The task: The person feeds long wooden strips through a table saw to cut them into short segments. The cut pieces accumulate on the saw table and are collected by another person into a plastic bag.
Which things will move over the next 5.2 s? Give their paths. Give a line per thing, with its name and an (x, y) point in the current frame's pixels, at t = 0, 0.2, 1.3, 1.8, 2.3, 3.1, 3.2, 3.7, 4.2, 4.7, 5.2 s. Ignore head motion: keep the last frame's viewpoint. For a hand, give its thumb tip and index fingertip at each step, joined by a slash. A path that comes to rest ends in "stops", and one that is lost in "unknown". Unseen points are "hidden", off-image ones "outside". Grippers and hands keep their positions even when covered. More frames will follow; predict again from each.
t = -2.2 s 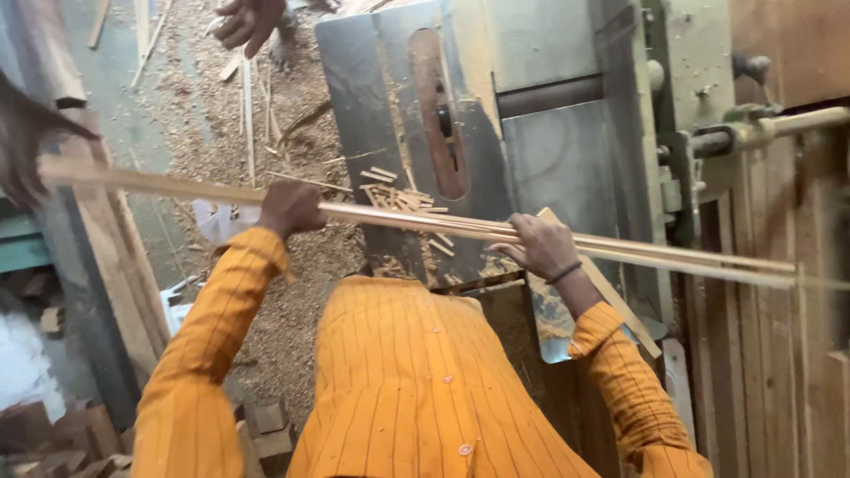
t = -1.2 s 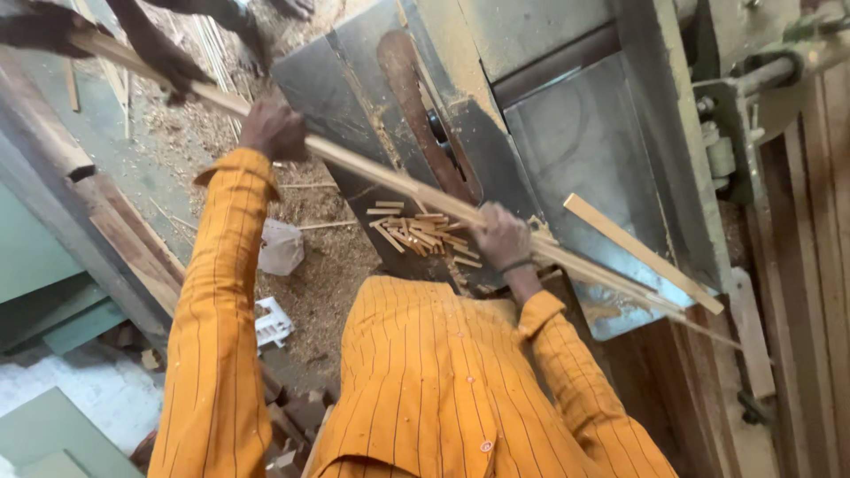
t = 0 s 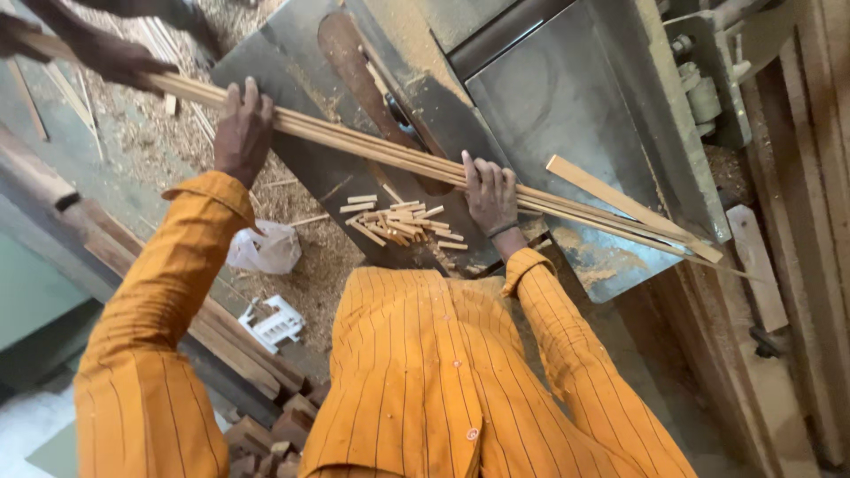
bundle of long wooden strips: (359, 145) (357, 139) (363, 118) (371, 106) (242, 46) (175, 176) (175, 176) (175, 176) (175, 176) (175, 176) (110, 300)
bundle of shorter wooden strips: hidden hidden hidden hidden (570, 209) (582, 230) (587, 231) (601, 243) (597, 231) (607, 229) (617, 234)
left hand: (265, 114)/(266, 99) (320, 136)/(321, 107) (337, 108)/(350, 93) (330, 90)/(338, 74) (300, 64)/(307, 44) (321, 275)/(304, 261) (365, 277)/(360, 263) (420, 272)/(417, 261) (410, 326)/(405, 316) (386, 284)/(366, 273) (97, 422)/(101, 411)
right hand: (463, 179)/(466, 148) (455, 180)/(468, 145) (462, 153)/(460, 121) (461, 141)/(456, 109) (467, 171)/(477, 137) (484, 184)/(482, 170) (492, 186)/(487, 172) (490, 212)/(483, 194) (490, 199)/(486, 188) (512, 186)/(509, 174) (563, 204)/(574, 186)

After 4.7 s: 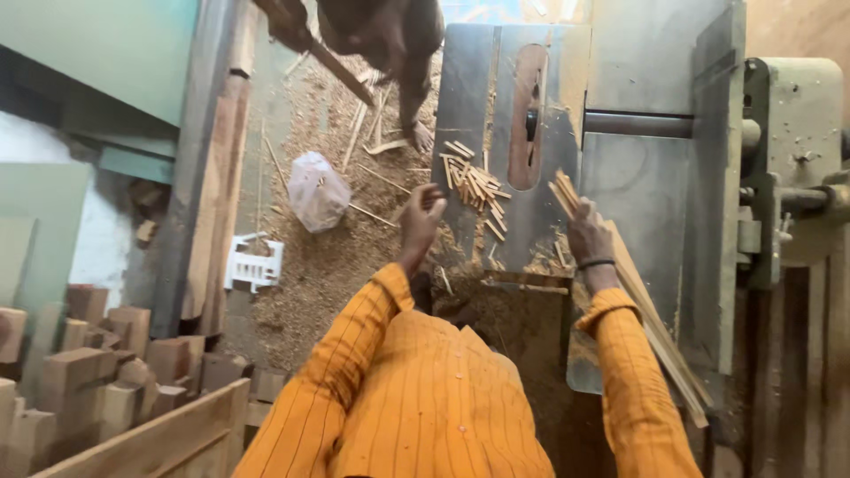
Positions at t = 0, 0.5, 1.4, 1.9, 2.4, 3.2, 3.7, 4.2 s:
bundle of long wooden strips: (312, 46) (277, 65) (292, 375) outside outside outside outside outside
bundle of shorter wooden strips: (627, 292) (643, 266) outside outside outside outside outside outside
left hand: (442, 194)/(434, 179) (275, 22)/(256, 47) (326, 445)/(299, 453) outside outside outside outside outside
right hand: (576, 207)/(580, 196) (618, 210)/(635, 196) outside outside outside outside outside outside

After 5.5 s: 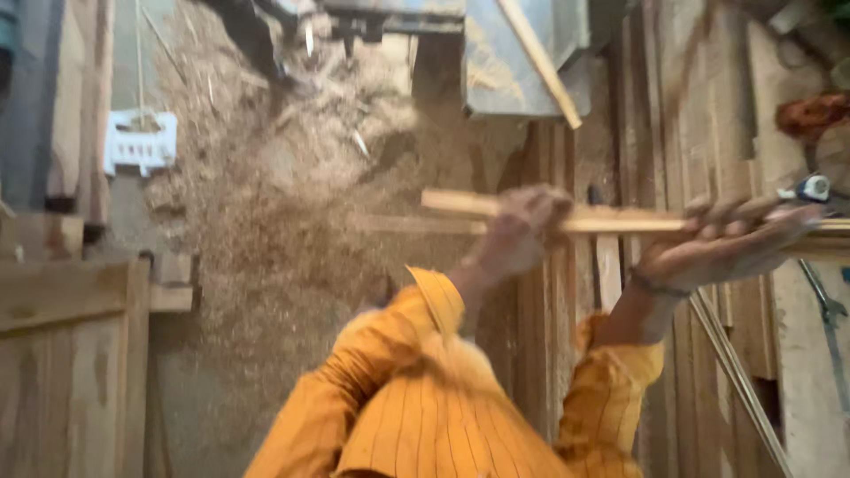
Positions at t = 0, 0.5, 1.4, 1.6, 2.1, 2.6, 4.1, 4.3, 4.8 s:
bundle of shorter wooden strips: (624, 219) (455, 146) outside outside outside outside outside outside outside
left hand: (578, 229)/(572, 209) (516, 181)/(502, 125) outside outside outside outside outside (541, 4)/(528, 5) (555, 3)/outside
right hand: (795, 226)/(745, 233) (633, 126)/(618, 142) (488, 96)/(466, 96) (516, 161)/(503, 163) (455, 29)/(465, 27) (493, 95)/(494, 94) (499, 27)/(506, 11) (495, 32)/(502, 15) (511, 2)/outside

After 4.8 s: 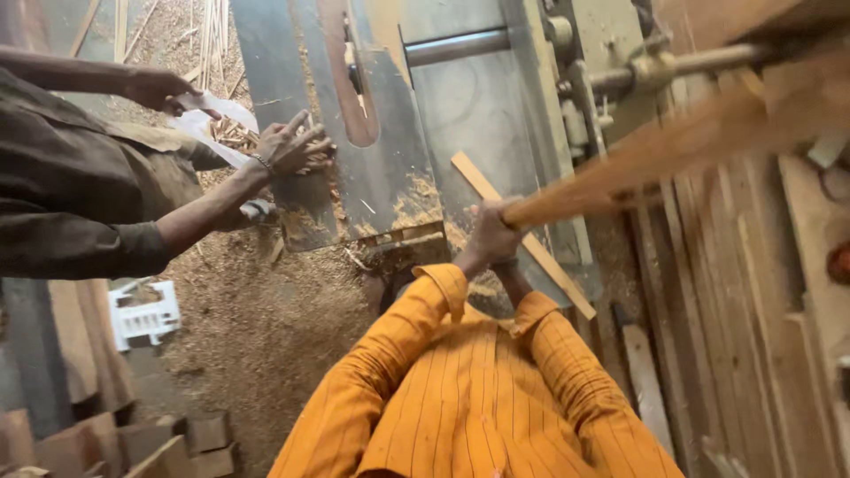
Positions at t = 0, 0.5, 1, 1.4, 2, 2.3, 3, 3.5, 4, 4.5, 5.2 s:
bundle of shorter wooden strips: (664, 153) (674, 277) (640, 200) (652, 218) (669, 192) (657, 134) (556, 64) outside outside outside (144, 353)
left hand: (537, 220)/(534, 210) (554, 226)/(543, 230) (530, 210)/(520, 217) (531, 213)/(514, 216) (529, 203)/(518, 208) (529, 190)/(522, 198) (499, 183)/(495, 178) (262, 346)/(277, 382) outside (285, 476)/outside (329, 295)/(328, 306)
right hand: (484, 202)/(484, 186) (498, 218)/(489, 206) (503, 218)/(492, 210) (504, 218)/(492, 211) (494, 204)/(479, 198) (484, 198)/(467, 192) (457, 209)/(423, 203) (455, 245)/(355, 206) outside/(296, 438) outside (381, 328)/(366, 307)

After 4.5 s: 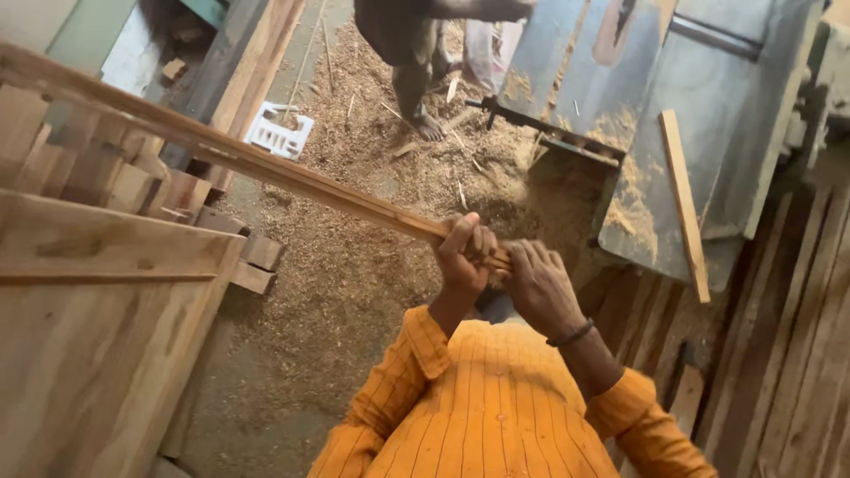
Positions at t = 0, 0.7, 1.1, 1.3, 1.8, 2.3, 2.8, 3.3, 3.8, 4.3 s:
bundle of shorter wooden strips: (252, 162) (418, 87) (445, 89) (455, 82) (493, 56) (490, 64) (499, 66) (498, 59) (512, 38) (521, 21)
left hand: (474, 219)/(458, 246) (542, 142)/(535, 150) (551, 140)/(549, 137) (551, 125)/(551, 126) (560, 99)/(575, 80) (554, 107)/(570, 92) (544, 113)/(566, 97) (549, 107)/(568, 93) (566, 76)/(581, 60) (575, 57)/(594, 38)
right hand: (500, 274)/(504, 244) (568, 187)/(568, 164) (581, 157)/(580, 146) (580, 144)/(580, 134) (586, 111)/(588, 108) (585, 125)/(587, 106) (608, 136)/(614, 107) (603, 131)/(606, 104) (615, 91)/(622, 68) (626, 73)/(631, 51)

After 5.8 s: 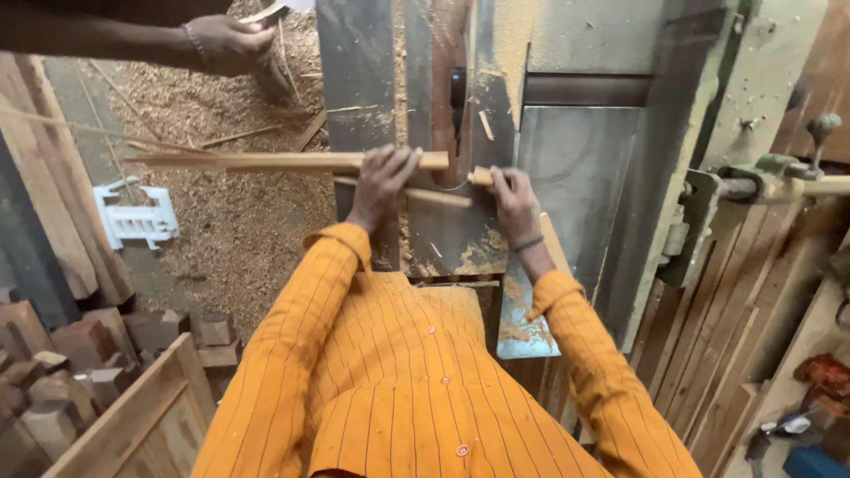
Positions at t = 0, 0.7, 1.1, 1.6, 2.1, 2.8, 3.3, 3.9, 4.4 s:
bundle of shorter wooden strips: (292, 162) (271, 188) (284, 187) (318, 165) (313, 174) (330, 168) (333, 142) (331, 126) (324, 122)
bunch of short wood segments: (483, 177) (381, 134) hidden hidden hidden hidden hidden hidden hidden
left hand: (408, 170)/(417, 148) (398, 218)/(410, 199) (404, 215)/(418, 195) (425, 189)/(441, 167) (430, 192)/(448, 168) (411, 179)/(430, 157) (426, 150)/(437, 125) (419, 132)/(440, 106) (421, 120)/(439, 92)
right hand: (493, 186)/(491, 167) (396, 148)/(404, 120) (448, 249)/(451, 239) (466, 193)/(472, 188) (463, 195)/(459, 170) (467, 186)/(470, 159) (478, 152)/(476, 122) (482, 130)/(475, 97) (484, 121)/(476, 86)

